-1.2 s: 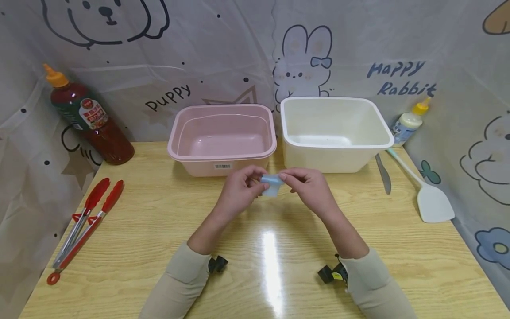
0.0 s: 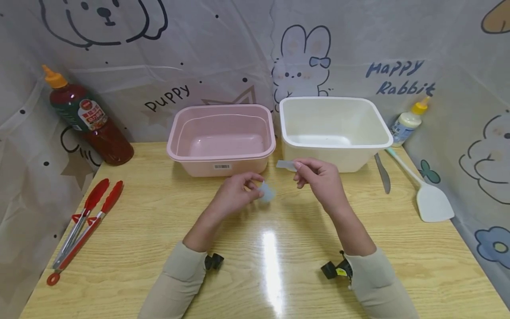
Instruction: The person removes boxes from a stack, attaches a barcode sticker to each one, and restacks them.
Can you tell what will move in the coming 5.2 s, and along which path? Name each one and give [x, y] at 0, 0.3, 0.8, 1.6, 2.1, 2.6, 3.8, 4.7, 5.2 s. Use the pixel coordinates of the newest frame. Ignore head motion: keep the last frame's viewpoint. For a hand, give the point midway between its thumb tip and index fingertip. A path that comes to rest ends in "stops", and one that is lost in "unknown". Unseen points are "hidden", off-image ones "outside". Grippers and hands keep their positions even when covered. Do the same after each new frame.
barcode sticker: [286, 165] [284, 166] [279, 168] [302, 169] [318, 163] [328, 163] stops
light blue sticker backing paper: [266, 192] [244, 211] stops
left hand: [263, 186] [262, 181] [271, 168] [293, 167] [308, 165] [319, 166] stops
right hand: [292, 163] [290, 164] [286, 168] [310, 167] [323, 164] [332, 165] [330, 168] [331, 164] [330, 163]

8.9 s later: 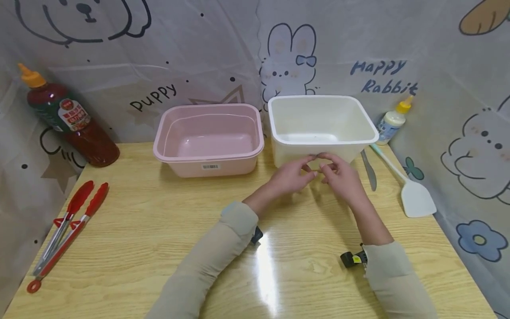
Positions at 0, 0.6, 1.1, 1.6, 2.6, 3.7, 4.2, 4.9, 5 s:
left hand: [314, 165] [310, 165] [308, 164] [311, 165] [314, 164] [312, 160] [283, 136] [212, 115] [199, 116]
right hand: [318, 160] [322, 162] [321, 162] [321, 162] [316, 159] [321, 160] [343, 145] [371, 116] [371, 114]

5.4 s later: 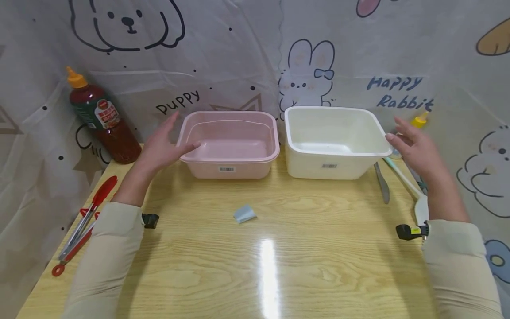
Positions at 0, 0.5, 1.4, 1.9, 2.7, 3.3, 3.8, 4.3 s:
white plastic box: [334, 143] [334, 143] [334, 143] [334, 143] [334, 143] [344, 132] [349, 97] [306, 85]
pink plastic box: [228, 145] [228, 145] [228, 145] [228, 145] [229, 145] [229, 144] [232, 144] [243, 144]
barcode sticker: [329, 166] [329, 166] [329, 166] [329, 166] [329, 166] [339, 155] [343, 121] [299, 111]
left hand: [190, 127] [192, 136] [197, 142] [197, 142] [196, 143] [194, 142] [200, 142] [209, 141]
right hand: [386, 125] [381, 128] [375, 132] [379, 134] [379, 133] [390, 122] [395, 98] [356, 81]

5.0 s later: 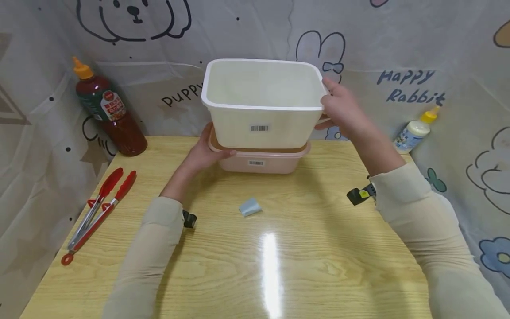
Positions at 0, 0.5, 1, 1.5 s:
white plastic box: [263, 103] [257, 117] [256, 122] hidden
barcode sticker: [259, 128] [254, 146] [253, 152] hidden
right hand: [313, 91] [308, 108] [304, 118] unknown

